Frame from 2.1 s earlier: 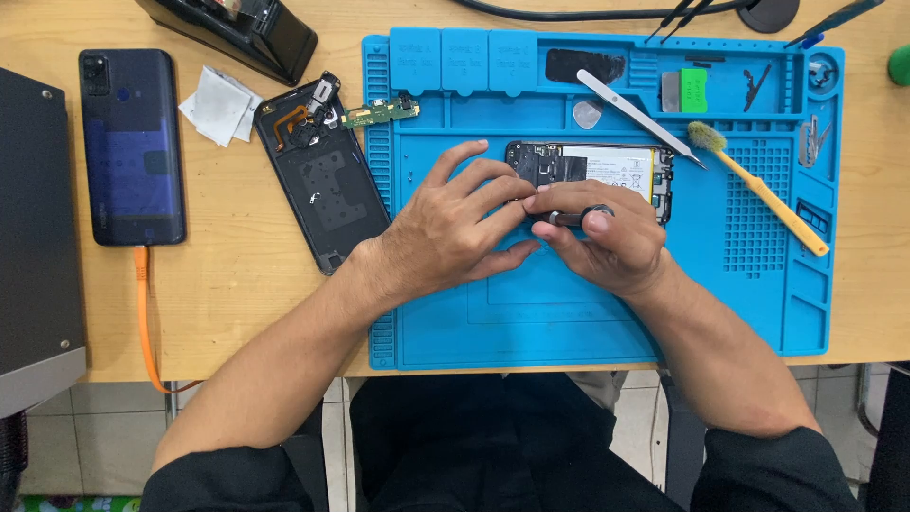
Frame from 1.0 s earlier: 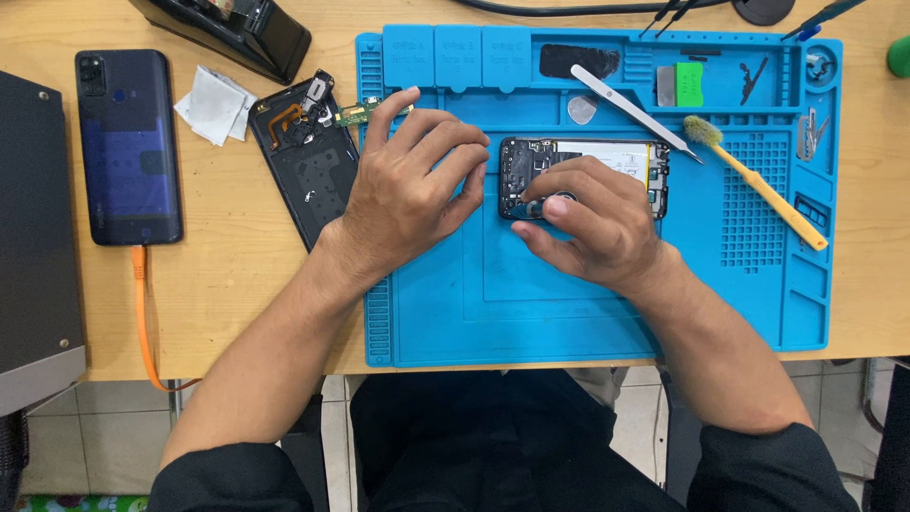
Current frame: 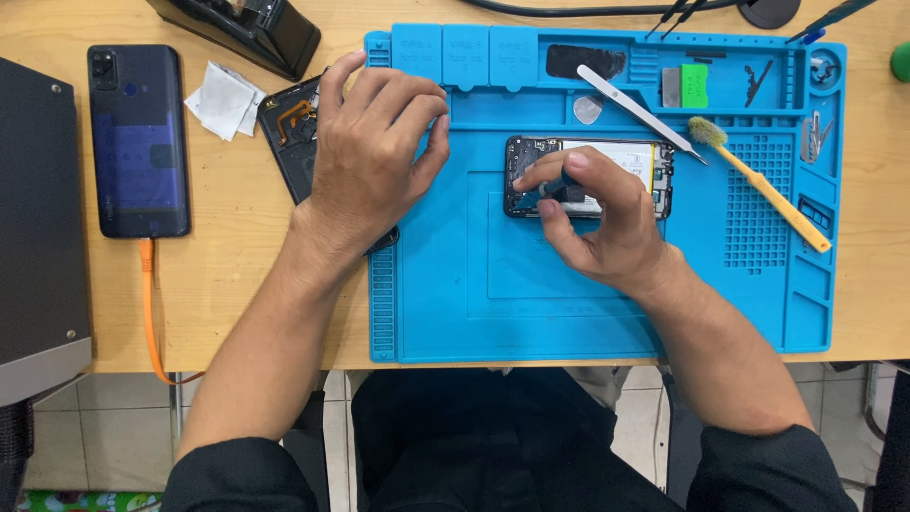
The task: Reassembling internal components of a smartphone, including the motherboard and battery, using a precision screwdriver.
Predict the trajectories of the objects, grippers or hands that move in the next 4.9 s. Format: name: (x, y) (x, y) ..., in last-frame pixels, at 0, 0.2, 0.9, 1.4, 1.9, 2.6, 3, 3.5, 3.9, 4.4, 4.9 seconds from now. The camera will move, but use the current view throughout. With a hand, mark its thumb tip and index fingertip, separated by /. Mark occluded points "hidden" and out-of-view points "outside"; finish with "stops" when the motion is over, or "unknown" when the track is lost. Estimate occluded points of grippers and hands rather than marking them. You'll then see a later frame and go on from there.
black precision screwdriver: (552, 188) (555, 190) (554, 182) (552, 179) (552, 170) (550, 183) (538, 201) (544, 190) stops
left hand: (442, 108)/(440, 114) (415, 86)/(413, 92) (413, 149)/(391, 144) (408, 148)/(400, 127) (397, 128)/(394, 134) (389, 114)/(397, 130) (457, 148)/(444, 146) (464, 168)/(462, 163) (466, 170)/(475, 158) (467, 176)/(485, 163) (475, 180)/(491, 173)
right hand: (541, 205)/(569, 165) (525, 203)/(574, 168) (535, 201)/(577, 155) (528, 209)/(580, 145) (536, 191)/(577, 135) (527, 201)/(574, 156) (518, 207)/(543, 193) (523, 200)/(558, 170) (526, 204)/(575, 160) (521, 203)/(556, 170) (524, 198)/(562, 160)

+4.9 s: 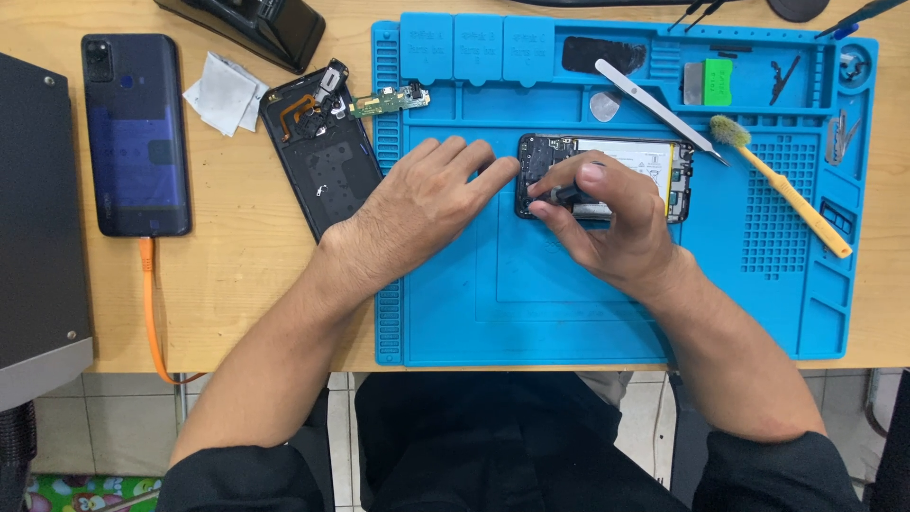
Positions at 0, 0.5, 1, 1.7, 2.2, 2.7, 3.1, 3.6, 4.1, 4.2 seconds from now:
black precision screwdriver: (564, 192) (573, 188) (567, 182) (549, 205) (546, 193) (545, 199) (576, 200) (594, 204) (622, 189) (622, 189)
left hand: (486, 180)/(503, 173) (489, 184)/(498, 178) (482, 184)/(493, 180) (492, 184)/(499, 178) (491, 186)/(503, 181) (502, 183)/(516, 178) (500, 185)/(518, 177) (505, 193)/(524, 184) (510, 194)/(526, 186) (512, 195)/(527, 187)
right hand: (538, 202)/(584, 167) (551, 201)/(599, 156) (556, 200)/(598, 150) (523, 217)/(551, 205) (524, 209)/(544, 189) (523, 213)/(547, 204) (545, 211)/(605, 186) (552, 210)/(655, 197) (573, 201)/(695, 175) (573, 201)/(698, 174)

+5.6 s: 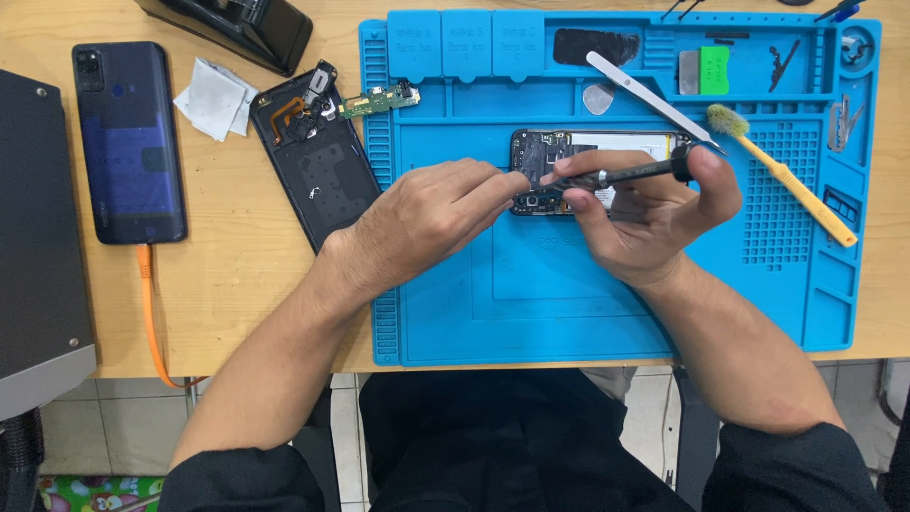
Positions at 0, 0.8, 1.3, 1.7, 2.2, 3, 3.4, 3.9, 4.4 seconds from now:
left hand: (504, 196)/(527, 184) (503, 194)/(520, 178) (502, 196)/(521, 183) (515, 207)/(517, 178) (510, 199)/(501, 189) (507, 194)/(492, 198) (511, 196)/(498, 196) stops
right hand: (564, 195)/(696, 153) (572, 193)/(692, 162) (569, 198)/(687, 168) (569, 201)/(681, 181) (572, 202)/(686, 186) (571, 203)/(675, 198) (576, 206)/(687, 202) (574, 203)/(684, 198) (578, 204)/(690, 191)

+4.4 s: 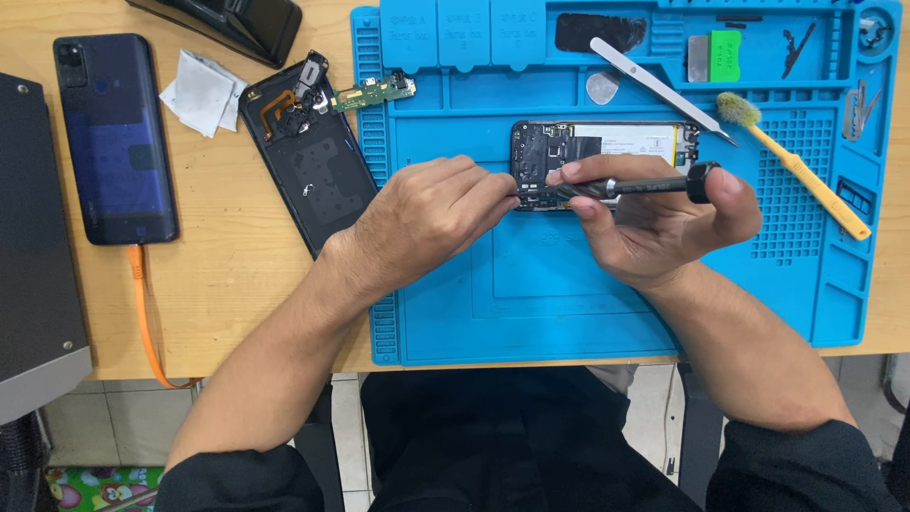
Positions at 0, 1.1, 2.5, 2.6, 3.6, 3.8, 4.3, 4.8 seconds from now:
black precision screwdriver: (621, 186) (619, 190) (622, 173) (619, 171) (623, 114) (615, 114) (588, 119) (607, 130)
left hand: (511, 193)/(502, 191) (513, 193)/(494, 194) (506, 222)/(523, 171) (504, 223)/(525, 169) (507, 213)/(505, 142) (508, 214)/(504, 140) (507, 212)/(505, 141) (500, 159)/(490, 169)
right hand: (579, 203)/(699, 193) (576, 203)/(696, 202) (588, 189)/(676, 179) (587, 185)/(675, 175) (601, 128)/(698, 83) (594, 130)/(685, 84) (567, 130)/(645, 96) (583, 143)/(684, 101)

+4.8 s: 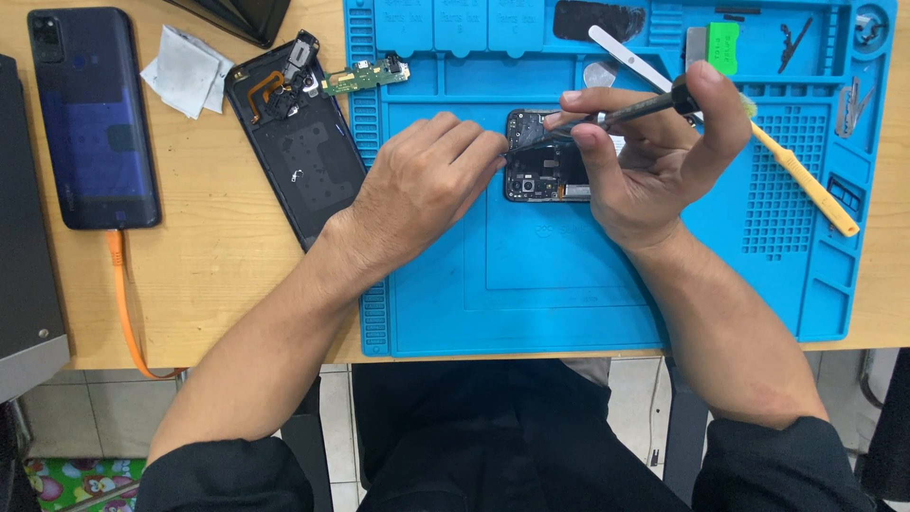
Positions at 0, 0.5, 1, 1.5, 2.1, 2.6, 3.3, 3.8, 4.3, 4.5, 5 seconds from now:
black precision screwdriver: (607, 118) (619, 123) (596, 121) (638, 123) (636, 132) (631, 133) (613, 136) (609, 128) (605, 115) (598, 114) (591, 117)
left hand: (496, 148)/(486, 157) (506, 159)/(492, 161) (508, 160)/(485, 167) (509, 166)/(496, 163) (511, 171)/(503, 166) (512, 173)/(502, 165) (509, 171)/(497, 169) (511, 172)/(498, 167) (520, 213)/(529, 115) stops
right hand: (582, 131)/(687, 88) (589, 144)/(696, 91) (558, 145)/(663, 83) (601, 142)/(741, 85) (598, 153)/(726, 103) (593, 155)/(718, 102) (568, 162)/(691, 104) (559, 156)/(690, 92) (568, 138)/(667, 98) (563, 140)/(654, 97) (559, 140)/(640, 102)

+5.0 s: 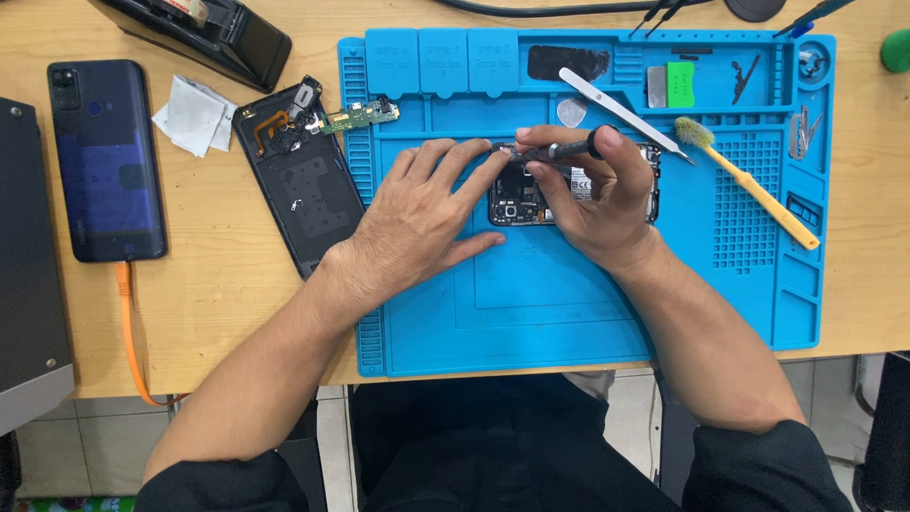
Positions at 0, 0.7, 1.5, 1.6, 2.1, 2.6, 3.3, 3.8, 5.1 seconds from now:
black precision screwdriver: (559, 151) (539, 142) (543, 140) (546, 140) (496, 153) (545, 138) (505, 126) (528, 173) (536, 162)
left hand: (503, 240)/(502, 150) (502, 241)/(494, 155) (480, 244)/(445, 179) (478, 245)/(448, 186) (486, 236)/(486, 190) (502, 265)/(484, 210) (494, 270)/(475, 212) (474, 212)/(485, 168) (386, 231)/(415, 195)
right hand: (534, 170)/(596, 139) (530, 161)/(571, 117) (521, 153)/(594, 106) (523, 153)/(594, 102) (500, 165)/(512, 138) (531, 142)/(581, 111) (483, 151)/(504, 83) (518, 179)/(535, 146) (529, 173)/(546, 135)

